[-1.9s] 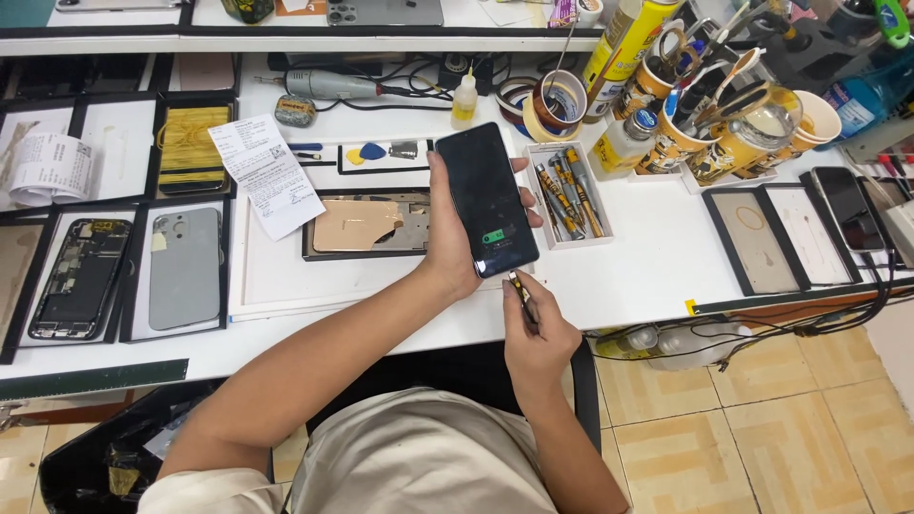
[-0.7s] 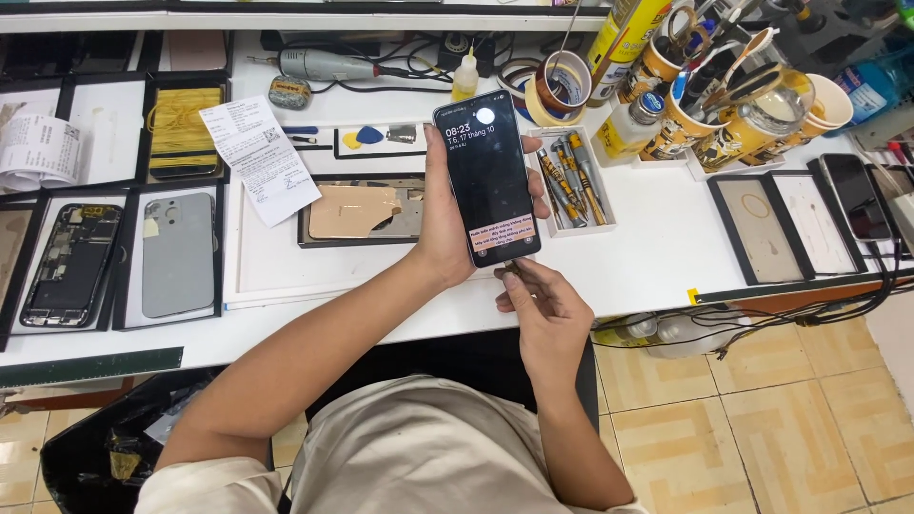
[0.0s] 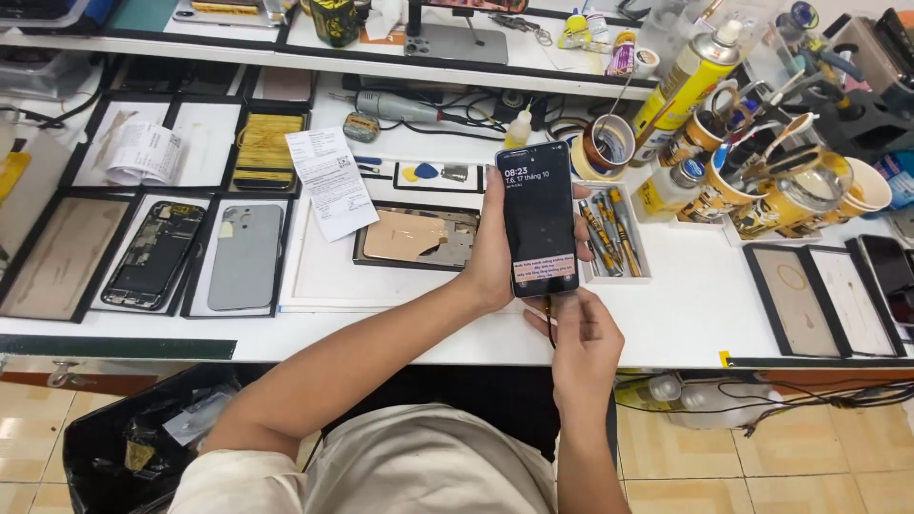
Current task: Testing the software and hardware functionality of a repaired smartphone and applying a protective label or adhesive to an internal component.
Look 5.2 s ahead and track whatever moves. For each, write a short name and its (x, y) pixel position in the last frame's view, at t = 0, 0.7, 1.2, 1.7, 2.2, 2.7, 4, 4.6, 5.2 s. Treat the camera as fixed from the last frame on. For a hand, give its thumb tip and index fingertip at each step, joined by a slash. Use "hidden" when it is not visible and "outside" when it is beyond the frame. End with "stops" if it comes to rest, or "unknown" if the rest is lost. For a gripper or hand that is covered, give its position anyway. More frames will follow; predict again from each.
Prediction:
black smartphone with blue frame: (538, 220) (554, 232) (559, 234) (561, 235) (561, 235) (561, 235) (521, 244) (529, 243) (531, 253)
black charging cable with yellow plug: (550, 317) (546, 327) (545, 329) (544, 330) (543, 330) (544, 331) hidden hidden (560, 338)
white printed receipt: (331, 183) (331, 183) (331, 183) (331, 183) (331, 183) (331, 183) (336, 186) (440, 163) (452, 250)
left hand: (484, 174)/(588, 190) (511, 177)/(611, 209) (518, 181)/(617, 215) (521, 182)/(619, 217) (522, 182)/(620, 219) (525, 181)/(620, 217) (318, 178)/(318, 164) (424, 161)/(423, 142) (443, 222)/(462, 221)
right hand: (567, 296)/(557, 283) (619, 287)/(572, 274) (617, 287)/(571, 277) (617, 287)/(570, 281) (615, 287)/(569, 284) (614, 288)/(574, 280) (505, 284)/(556, 244) (506, 280)/(562, 244) (519, 274)/(547, 246)

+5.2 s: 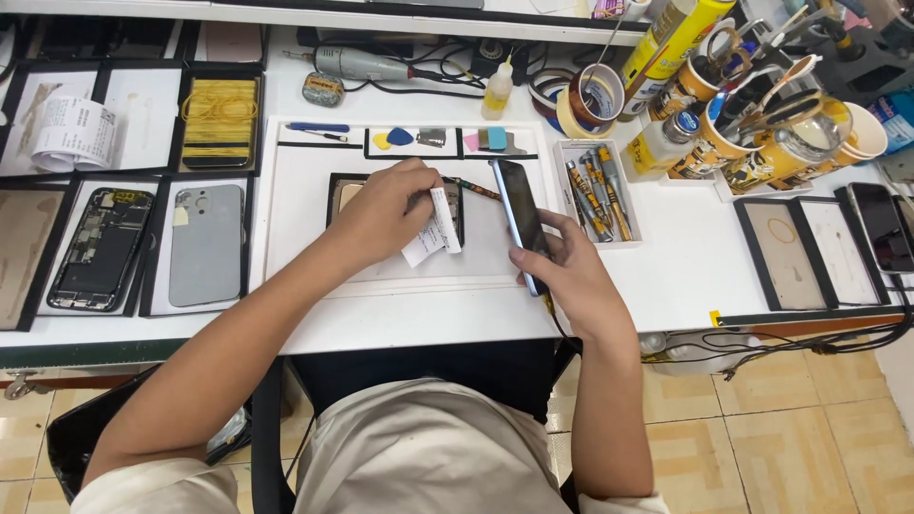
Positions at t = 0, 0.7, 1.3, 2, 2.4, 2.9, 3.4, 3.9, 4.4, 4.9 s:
black smartphone with blue frame: (520, 226) (518, 221) (503, 239) stops
black charging cable with yellow plug: (553, 313) (536, 311) (522, 309) stops
white printed receipt: (434, 228) (423, 170) (447, 185) (452, 202) (443, 186) (456, 199) (461, 207) (474, 249) (447, 223) (436, 204)
thin yellow rubber band: (780, 230) (780, 230) (780, 230) (780, 230) (780, 230) (780, 230) (730, 228) (665, 226) hidden hidden
left hand: (423, 197)/(444, 194) (410, 168)/(427, 153) (437, 187)/(433, 145) (449, 202)/(445, 147) (455, 187)/(450, 173) (457, 203)/(453, 181) (470, 210)/(478, 192) (484, 253)/(482, 248) (465, 225)/(473, 217) (454, 213)/(464, 205)
right hand: (509, 251)/(537, 217) (494, 260)/(552, 218) (488, 211)/(492, 170) (473, 208)/(468, 185) (461, 211)/(458, 209) (588, 175)/(591, 173) (774, 227)/(785, 232) (663, 218)/(668, 209) (505, 31)/outside outside

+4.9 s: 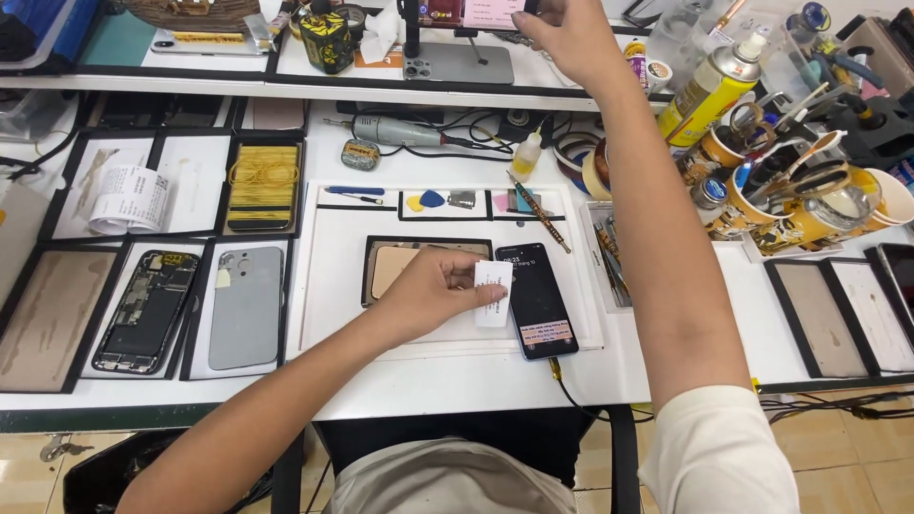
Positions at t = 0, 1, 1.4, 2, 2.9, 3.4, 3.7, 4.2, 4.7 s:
white printed receipt: (493, 293) (494, 297) (485, 288) (489, 290) (489, 289) (489, 291) (489, 292) (476, 269) (483, 268)
left hand: (503, 292)/(511, 282) (506, 296)/(502, 293) (497, 288)/(506, 271) (502, 289)/(499, 288) (501, 289)/(500, 284) (501, 290)/(497, 289) (501, 290)/(505, 284) (489, 264)/(483, 266) (490, 268)/(483, 248)
right hand: (519, 18)/outside (559, 36)/outside outside (526, 15)/outside (520, 2)/outside (518, 8)/outside (508, 20)/outside (589, 14)/outside (519, 327)/(574, 283)

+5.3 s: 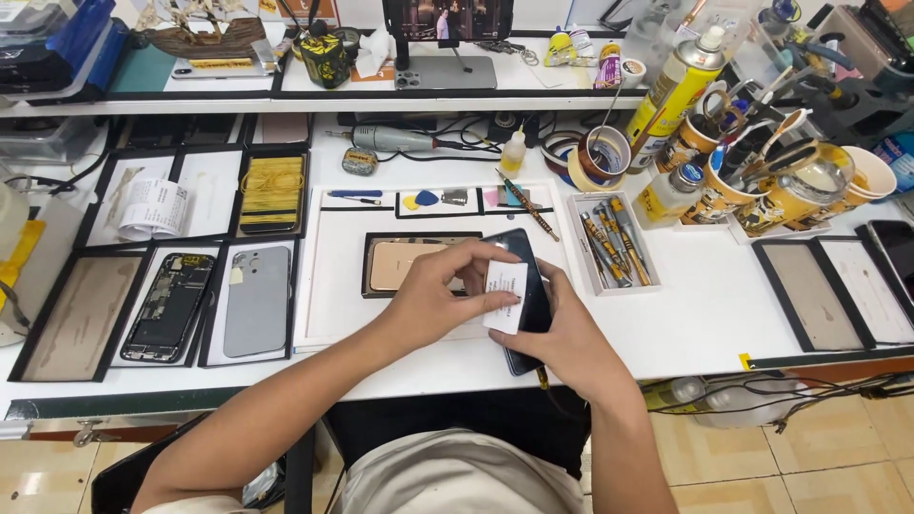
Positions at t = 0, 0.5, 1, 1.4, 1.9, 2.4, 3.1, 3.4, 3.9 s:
black smartphone with blue frame: (523, 300) (505, 305) (521, 305) (494, 350) (494, 350) (560, 299) (556, 298) (551, 301) (574, 300)
black charging cable with yellow plug: (546, 385) (519, 395) (540, 392) (552, 420) (553, 411) (564, 395) (555, 398) (564, 399) (590, 397)
white printed receipt: (504, 296) (503, 286) (517, 304) (492, 346) (490, 348) (559, 293) (550, 296) (549, 295) (573, 295)
thin yellow rubber band: hidden hidden hidden hidden hidden (569, 341) (570, 323) (572, 332) (597, 327)
left hand: (515, 301)/(512, 258) (505, 285)/(504, 242) (460, 230)/(470, 210) (469, 233)/(509, 234) (491, 272)/(506, 241) (568, 433)/(574, 419) (539, 338)/(531, 277) (550, 337)/(554, 280) (589, 340)/(575, 293)
right hand: (500, 335)/(539, 259) (515, 297)/(523, 261) (522, 311)/(530, 266) (493, 348)/(496, 268) (500, 354)/(489, 302) (568, 302)/(587, 257) (559, 310)/(581, 262) (572, 304)/(578, 261) (600, 307)/(591, 270)

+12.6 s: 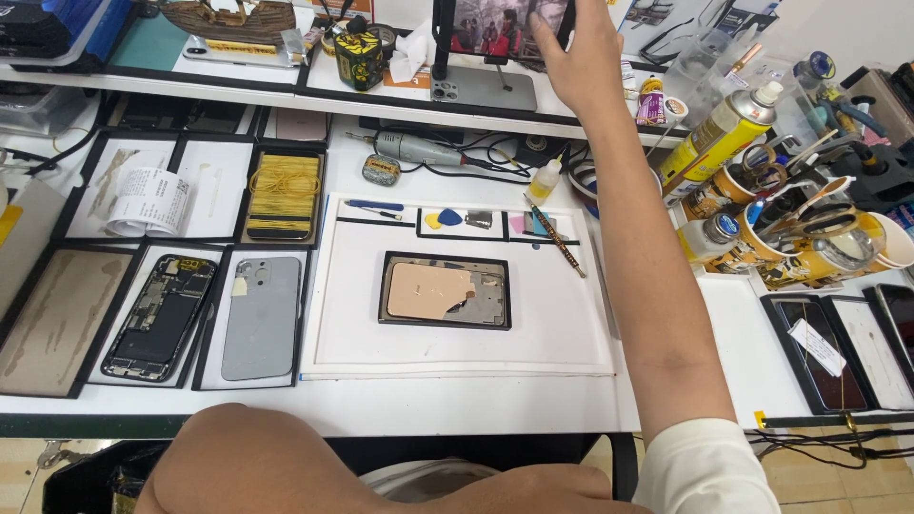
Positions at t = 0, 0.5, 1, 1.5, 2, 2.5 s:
right hand: (539, 22)/outside (526, 23)/outside (481, 94)/(508, 32) (463, 92)/(481, 28) stops

